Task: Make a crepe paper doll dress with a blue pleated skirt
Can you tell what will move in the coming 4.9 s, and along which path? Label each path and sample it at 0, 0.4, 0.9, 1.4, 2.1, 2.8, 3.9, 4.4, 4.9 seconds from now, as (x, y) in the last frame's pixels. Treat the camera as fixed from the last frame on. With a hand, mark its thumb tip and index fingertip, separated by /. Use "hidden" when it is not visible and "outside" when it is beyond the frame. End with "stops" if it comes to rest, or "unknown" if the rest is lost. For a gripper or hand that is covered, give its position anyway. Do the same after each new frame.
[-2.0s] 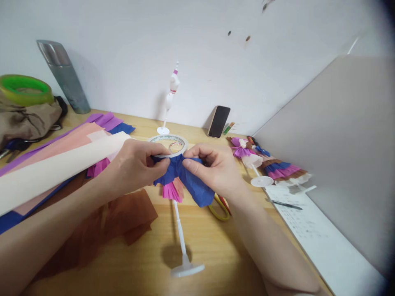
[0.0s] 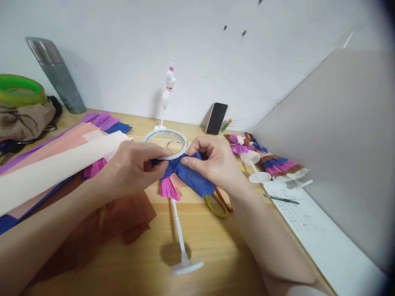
blue pleated crepe paper strip: (188, 173) (188, 176) (177, 164) (169, 151) (168, 152) (171, 180) (173, 205) (172, 175) (176, 166)
white double-sided tape roll: (166, 145) (165, 147) hidden hidden hidden (166, 149) (167, 168) (162, 145) (157, 139)
left hand: (160, 161)/(168, 167) (161, 164)/(162, 176) (163, 149)/(162, 161) (158, 136)/(156, 150) (163, 144)/(155, 150) (166, 164)/(167, 163) (172, 168)/(158, 185) (162, 159)/(162, 169) (160, 154)/(151, 167)
right hand: (182, 160)/(190, 160) (179, 163)/(190, 161) (205, 124)/(201, 134) (183, 145)/(171, 154) (178, 149)/(180, 162) (191, 149)/(177, 149) unknown

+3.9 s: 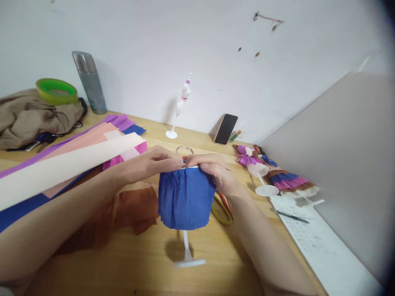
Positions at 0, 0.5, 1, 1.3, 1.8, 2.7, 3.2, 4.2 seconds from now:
blue pleated crepe paper strip: (186, 198) (185, 174) (189, 166) (183, 170) (186, 173) (188, 173) (191, 177) (186, 179)
white double-sided tape roll: (182, 166) (178, 147) (173, 141) (178, 144) (177, 146) (180, 146) (179, 153) (182, 152)
left hand: (187, 167)/(173, 180) (178, 159)/(176, 168) (175, 154)/(166, 165) (177, 159)/(168, 170) (178, 158)/(168, 170) (180, 161)/(175, 172) (184, 166)/(174, 177) (182, 158)/(183, 160)

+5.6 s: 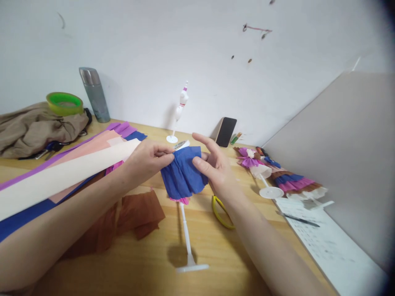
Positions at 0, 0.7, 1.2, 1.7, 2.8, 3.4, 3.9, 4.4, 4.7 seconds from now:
blue pleated crepe paper strip: (184, 173) (183, 178) (183, 180) (183, 178) (187, 180) stops
white double-sided tape roll: (177, 148) (179, 152) (178, 155) (178, 154) (178, 154) (179, 156) stops
left hand: (175, 159)/(174, 169) (175, 163)/(180, 170) (176, 164)/(180, 171) (176, 163)/(182, 169) (178, 169)/(177, 180) (177, 165)/(180, 171) (177, 165)/(180, 171) (175, 166)/(176, 174) (177, 166)/(181, 172)
right hand: (192, 158)/(191, 138) (187, 162)/(190, 167) (187, 163)/(189, 167) (185, 163)/(193, 165) (186, 166)/(200, 169) (191, 161)/(200, 166) (191, 163)/(195, 165) (190, 165)/(189, 168) (191, 165)/(188, 168)

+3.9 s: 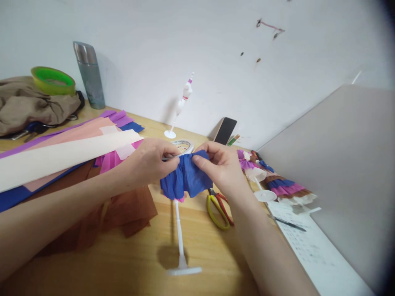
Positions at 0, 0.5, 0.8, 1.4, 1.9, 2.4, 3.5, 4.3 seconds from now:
blue pleated crepe paper strip: (186, 176) (184, 178) (184, 178) (184, 176) (187, 172) (186, 175) (183, 175) (188, 185)
left hand: (176, 158)/(178, 166) (174, 159)/(174, 168) (177, 159)/(179, 166) (176, 160)/(181, 169) (176, 161)/(171, 172) (175, 157)/(183, 165) (174, 156)/(181, 163) (183, 165)/(182, 173)

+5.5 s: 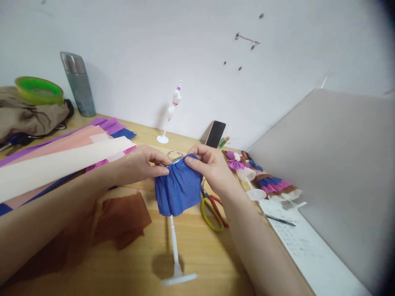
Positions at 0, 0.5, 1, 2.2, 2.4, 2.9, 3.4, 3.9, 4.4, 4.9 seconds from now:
blue pleated crepe paper strip: (178, 187) (176, 180) (176, 181) (177, 174) (177, 176) (176, 175) (176, 176) (176, 177) (175, 176) (172, 175)
white double-sided tape roll: (172, 161) (170, 156) (171, 155) (170, 151) stops
left hand: (169, 171)/(172, 174) (168, 168)/(173, 170) (168, 168)/(174, 170) (167, 163)/(174, 166) (167, 166)/(176, 166) (167, 164)/(177, 168) (168, 165)/(173, 169) (167, 167)/(172, 169) (162, 165)/(169, 165) (170, 156)/(163, 167)
right hand: (182, 160)/(189, 162) (182, 159)/(185, 164) (181, 160)/(187, 169) (185, 152)/(190, 165) (184, 154)/(191, 160) (182, 157)/(189, 162) (183, 156)/(189, 162) (182, 159)/(190, 165) (187, 159)/(189, 166) (180, 162)/(179, 148)

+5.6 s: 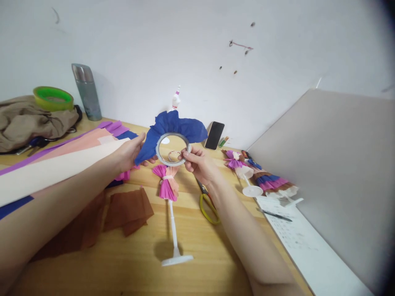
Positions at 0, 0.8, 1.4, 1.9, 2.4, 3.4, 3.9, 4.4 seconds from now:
blue pleated crepe paper strip: (173, 127) (167, 168) (169, 173) (168, 176) (170, 177) (173, 176) (176, 165) (171, 163)
white double-sided tape roll: (173, 150) (177, 149) (178, 153) (178, 156) (184, 157) (186, 155) (189, 145) (188, 144)
left hand: (151, 134)/(155, 150) (156, 136)/(156, 150) (162, 152)/(163, 160) (164, 155)/(166, 155) (170, 156)/(164, 155) (169, 155)/(164, 158) (165, 146)/(157, 150) (159, 145)/(145, 149)
right hand: (182, 152)/(184, 155) (182, 157)/(186, 156) (183, 159)/(186, 157) (188, 156)/(187, 156) (189, 154)/(192, 153) (189, 151)/(192, 149) (192, 146)/(196, 142) (195, 146)/(197, 141)

